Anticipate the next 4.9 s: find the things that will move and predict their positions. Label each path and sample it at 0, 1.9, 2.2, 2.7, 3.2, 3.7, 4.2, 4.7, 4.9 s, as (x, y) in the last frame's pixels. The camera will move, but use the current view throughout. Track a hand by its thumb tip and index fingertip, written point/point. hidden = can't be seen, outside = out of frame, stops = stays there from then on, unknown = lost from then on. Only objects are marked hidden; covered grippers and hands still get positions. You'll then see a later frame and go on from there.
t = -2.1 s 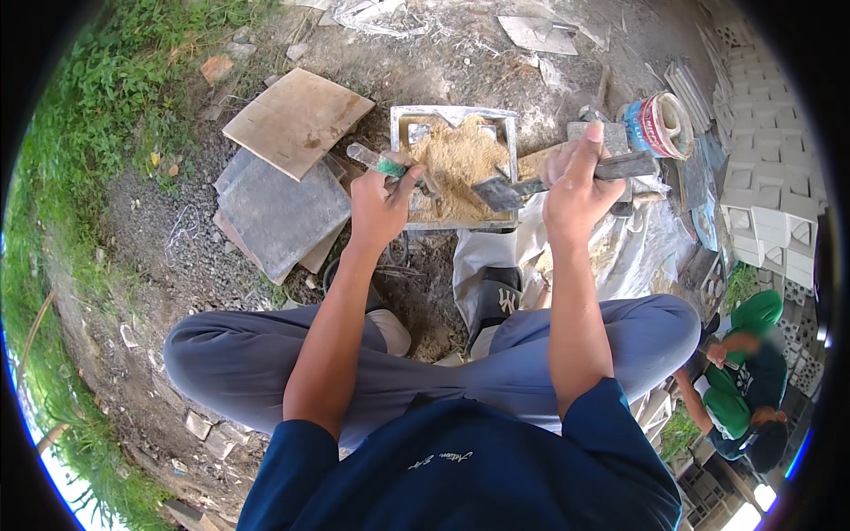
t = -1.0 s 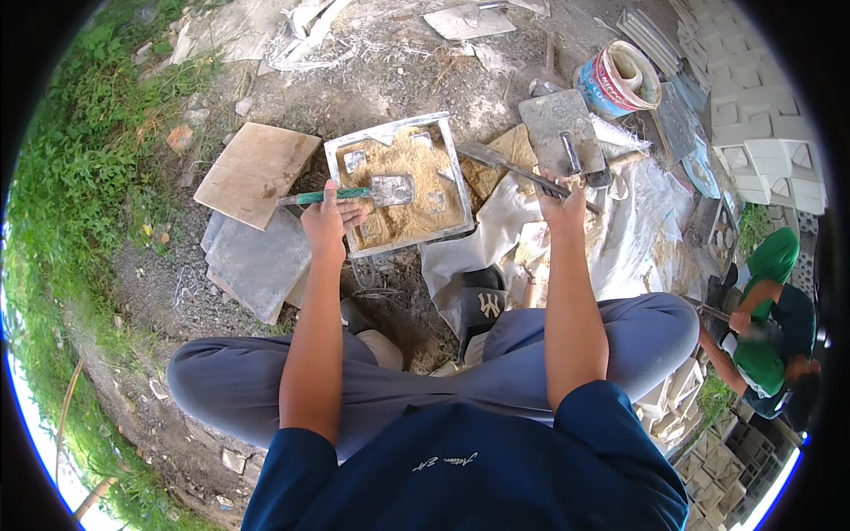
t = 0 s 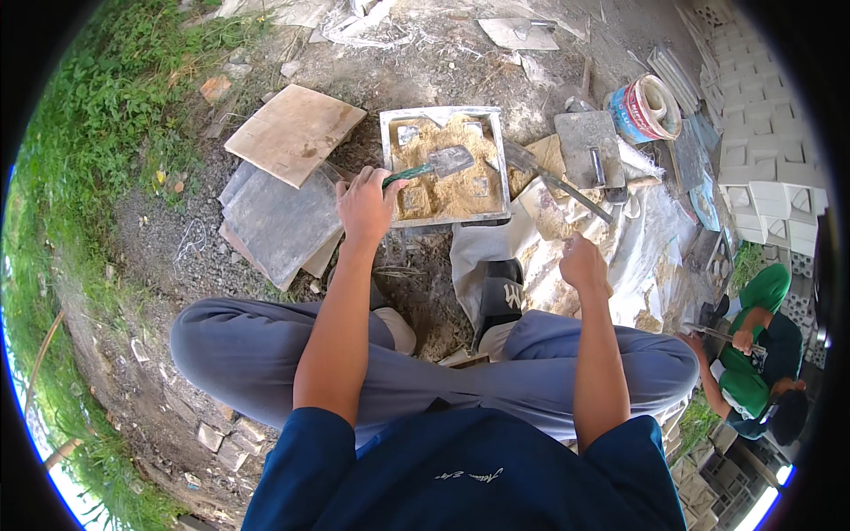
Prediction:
small green-handled trowel: (418, 170) (370, 140) (375, 137) (373, 138) (375, 138) (377, 133) stops
wooden tamping paddle: (554, 223) (466, 178) (474, 142) (468, 161) (458, 165) (483, 131) (500, 120) (490, 147) (497, 138)
left hand: (402, 181)/(387, 177) (354, 163)/(340, 167) (358, 161)/(343, 165) (360, 160)/(344, 164) (363, 158)/(345, 163) stops
right hand: (565, 250)/(571, 244) (503, 201)/(495, 180) (500, 180)/(497, 153) (497, 195)/(488, 171) (501, 196)/(494, 176) (510, 184)/(505, 153) (515, 166)/(522, 151) (514, 177)/(517, 164) (514, 179)/(519, 168)

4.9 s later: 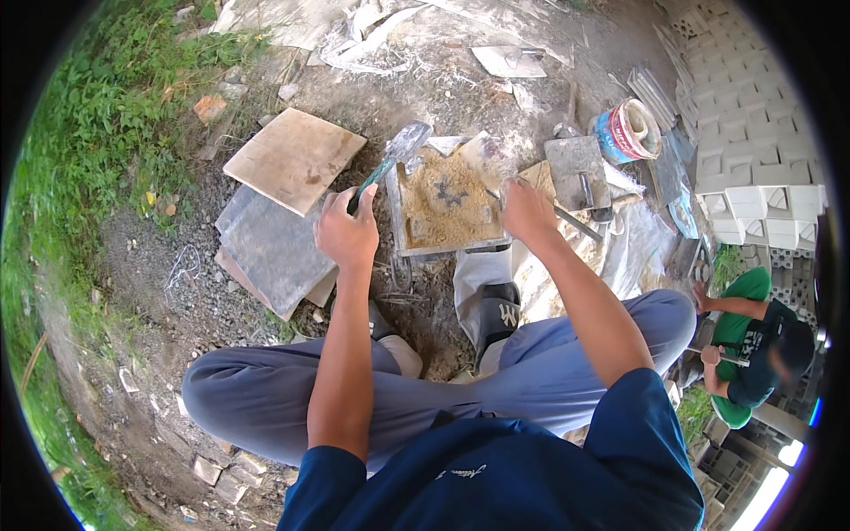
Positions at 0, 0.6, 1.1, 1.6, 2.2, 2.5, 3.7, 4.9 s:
wooden tamping paddle: (497, 169) (504, 194) (489, 182) (500, 183) (483, 171) (453, 178) (483, 228) (502, 229)
right hand: (511, 206)/(514, 195) (516, 231)/(518, 213) (500, 224)/(504, 213) (509, 215)/(510, 207) (508, 205)/(506, 196) (483, 214)/(474, 200) (515, 248)/(503, 227) (511, 267)/(516, 242)

